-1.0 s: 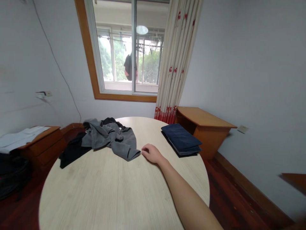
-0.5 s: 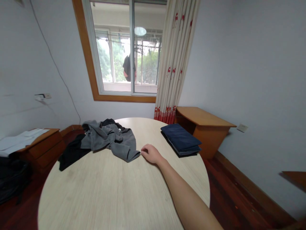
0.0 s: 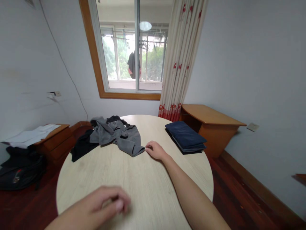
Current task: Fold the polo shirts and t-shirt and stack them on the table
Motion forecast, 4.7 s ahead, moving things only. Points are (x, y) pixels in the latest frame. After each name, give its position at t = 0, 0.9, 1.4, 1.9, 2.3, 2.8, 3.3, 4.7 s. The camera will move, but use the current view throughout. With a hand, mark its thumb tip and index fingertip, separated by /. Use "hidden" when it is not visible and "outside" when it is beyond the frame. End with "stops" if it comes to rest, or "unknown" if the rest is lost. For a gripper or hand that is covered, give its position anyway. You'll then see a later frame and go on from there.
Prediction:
gray shirt: (116, 134) (115, 112) (107, 122) (110, 123) (113, 123) (110, 125) stops
navy polo shirt: (185, 134) (185, 134) (185, 134) (185, 134) (185, 134) (184, 133) (136, 149) (129, 153)
left hand: (112, 213)/(123, 207) (119, 107)/(112, 104) (119, 135)/(117, 129) unknown
right hand: (146, 149)/(145, 149) (146, 152)/(145, 150) (147, 153)/(145, 150) (147, 151)/(145, 150) (172, 136)/(173, 133) (179, 133)/(178, 132) (147, 143)/(147, 143) (154, 150)/(150, 141)

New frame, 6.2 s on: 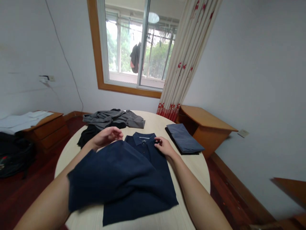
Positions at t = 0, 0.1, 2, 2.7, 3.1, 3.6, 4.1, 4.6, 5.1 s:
navy polo shirt: (131, 176) (129, 179) (124, 157) (131, 174) (119, 151) (109, 134) (103, 123) stops
blue-gray polo shirt with white trim: (184, 138) (184, 138) (184, 138) (184, 138) (184, 138) (184, 138) (184, 138) (183, 136) (143, 146)
left hand: (116, 130)/(120, 134) (123, 134)/(126, 136) unknown
right hand: (155, 145)/(153, 139) (154, 146)/(153, 140) (158, 136)/(159, 137) (152, 143)/(150, 137) (162, 135)/(159, 133) (155, 141)/(154, 140) (173, 138)/(177, 134) (183, 133)/(182, 132) (155, 136)/(153, 137)

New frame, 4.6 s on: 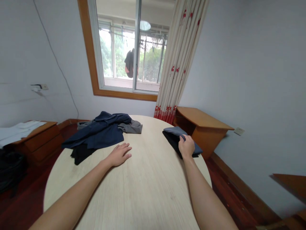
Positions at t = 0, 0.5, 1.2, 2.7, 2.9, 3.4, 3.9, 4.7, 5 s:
blue-gray polo shirt with white trim: (181, 139) (141, 152) (142, 153) (134, 173) (135, 175) (127, 174) (132, 166) (127, 139) (130, 149)
left hand: (131, 154)/(132, 148) (133, 160)/(133, 140) (124, 136)/(126, 135) (128, 146)/(127, 141) (130, 159)/(131, 149) (124, 136)/(125, 139) (127, 136)/(129, 136) unknown
right hand: (181, 136)/(180, 135) (153, 142)/(151, 142) (153, 146)/(154, 144) (152, 143)/(152, 143) (144, 155)/(144, 148) (148, 154)/(150, 156) (141, 162)/(142, 162) (172, 133)/(173, 135) (159, 138)/(160, 136)

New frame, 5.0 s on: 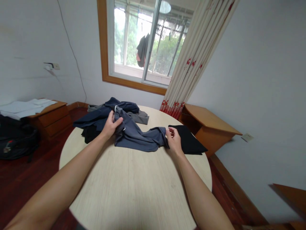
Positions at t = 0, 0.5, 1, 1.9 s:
blue-gray polo shirt with white trim: (138, 136) (145, 142) (142, 145) (154, 149)
left hand: (123, 118)/(119, 109) (133, 142)/(132, 123) (127, 136)/(132, 133) (142, 150)/(145, 141)
right hand: (166, 131)/(167, 129) (163, 137)/(162, 134) (156, 141)/(158, 133) (160, 134)/(157, 133)

